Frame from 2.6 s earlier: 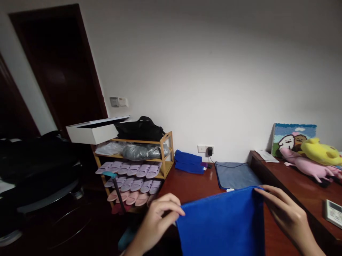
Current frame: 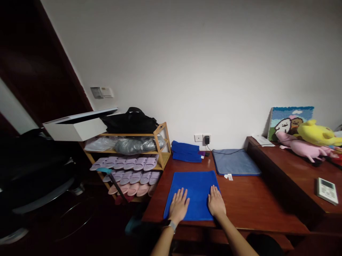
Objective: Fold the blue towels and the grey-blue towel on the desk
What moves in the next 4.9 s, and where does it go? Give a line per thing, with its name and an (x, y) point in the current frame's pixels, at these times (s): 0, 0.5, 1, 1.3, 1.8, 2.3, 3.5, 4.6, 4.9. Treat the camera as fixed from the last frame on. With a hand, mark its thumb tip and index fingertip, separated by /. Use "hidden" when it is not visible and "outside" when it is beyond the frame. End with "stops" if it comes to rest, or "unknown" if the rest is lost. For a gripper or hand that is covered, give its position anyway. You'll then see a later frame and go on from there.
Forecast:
left hand: (188, 200)/(186, 190) (174, 200)/(172, 191) (211, 199)/(211, 191) (183, 199)/(182, 190) (181, 201)/(179, 191) (199, 186)/(198, 180) (197, 177)/(196, 173) (196, 177)/(195, 170) (196, 179)/(194, 173)
right hand: (208, 195)/(211, 187) (210, 197)/(213, 189) (211, 202)/(213, 193) (210, 201)/(214, 192) (206, 184)/(209, 178) (207, 185)/(210, 178) (208, 179)/(210, 173) stops

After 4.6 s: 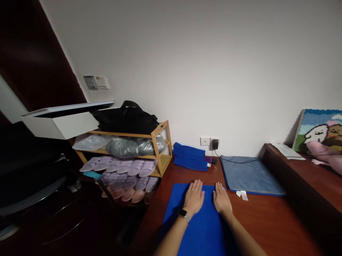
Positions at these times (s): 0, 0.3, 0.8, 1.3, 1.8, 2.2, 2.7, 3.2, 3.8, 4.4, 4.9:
left hand: (202, 192)/(202, 182) (202, 193)/(200, 184) (185, 190)/(182, 182) (199, 192)/(198, 182) (185, 194)/(181, 185) (183, 195)/(179, 186) (199, 197)/(194, 185) (186, 207)/(181, 195) (187, 206)/(182, 194) (184, 221)/(179, 205) (179, 220)/(173, 204)
right hand: (214, 192)/(216, 184) (214, 192)/(216, 184) (214, 193)/(217, 184) (214, 195)/(217, 186) (214, 195)/(218, 186) (214, 197)/(218, 188) (214, 204)/(217, 194) (215, 205)/(218, 194) (218, 217)/(221, 204) (217, 218)/(221, 205) (215, 208)/(219, 198)

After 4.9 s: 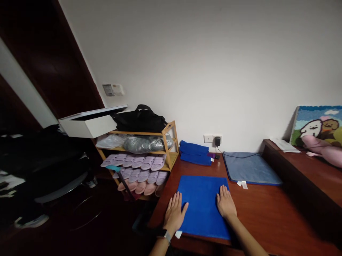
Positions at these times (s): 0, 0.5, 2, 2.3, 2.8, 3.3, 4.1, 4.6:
blue towel: (203, 204) (203, 204) (203, 204) (203, 204) (203, 204) (203, 204) (191, 220) (261, 255)
grey-blue towel stack: (250, 168) (250, 168) (250, 168) (249, 165) (251, 175) (260, 203) hidden hidden
left hand: (187, 202)/(181, 191) (209, 195)/(205, 185) (190, 183)/(186, 176) (191, 183)/(187, 175) (188, 182)/(185, 174) (181, 190)/(182, 181) (151, 218)/(160, 209) (209, 185)/(209, 183)
right hand: (217, 194)/(221, 186) (218, 194)/(221, 186) (217, 182)/(219, 176) (235, 175)/(234, 171) (244, 188)/(245, 181) (249, 225)/(249, 211) (249, 229)/(235, 214) (306, 197)/(293, 193)

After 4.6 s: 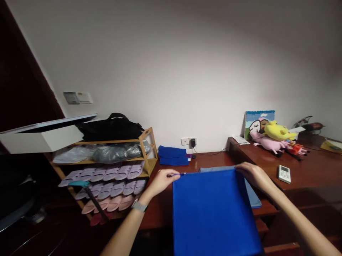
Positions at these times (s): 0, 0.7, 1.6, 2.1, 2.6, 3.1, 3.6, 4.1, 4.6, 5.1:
blue towel: (214, 212) (226, 182) (227, 185) (220, 170) (218, 161) stops
grey-blue towel stack: (252, 194) (252, 194) (219, 167) (203, 151) (203, 146) hidden hidden hidden hidden hidden
blue towel: (174, 159) (174, 159) (174, 159) (174, 159) (174, 159) (174, 159) (172, 170) (177, 183) (185, 204) (185, 203)
left hand: (180, 175)/(181, 174) (209, 200)/(211, 202) (161, 196)/(162, 190) (156, 197)/(158, 190) (155, 198)/(157, 190) (156, 198)/(158, 190) (155, 199)/(157, 191) (157, 195)/(160, 195) (213, 220)/(214, 212) (211, 216)/(213, 213)
right hand: (238, 169)/(235, 169) (256, 198)/(253, 198) (217, 194)/(219, 185) (214, 175)/(216, 169) (213, 165)/(214, 161) (199, 163)/(197, 161) (179, 188)/(178, 183) unknown

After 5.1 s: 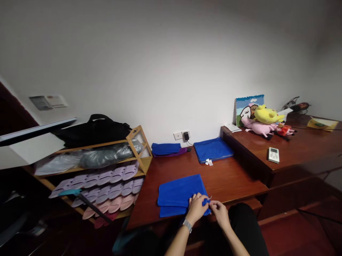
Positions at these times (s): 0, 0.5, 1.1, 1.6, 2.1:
blue towel: (181, 196) (180, 195) (178, 200) (175, 207) (183, 216)
left hand: (207, 203)/(209, 200) (199, 197)/(202, 199) (191, 206)/(190, 198) (185, 205)/(188, 206) (148, 196)/(152, 196)
right hand: (210, 202)/(210, 203) (206, 201)/(206, 199) (192, 201)/(194, 203) (189, 198)/(186, 206) (211, 175)/(211, 183)

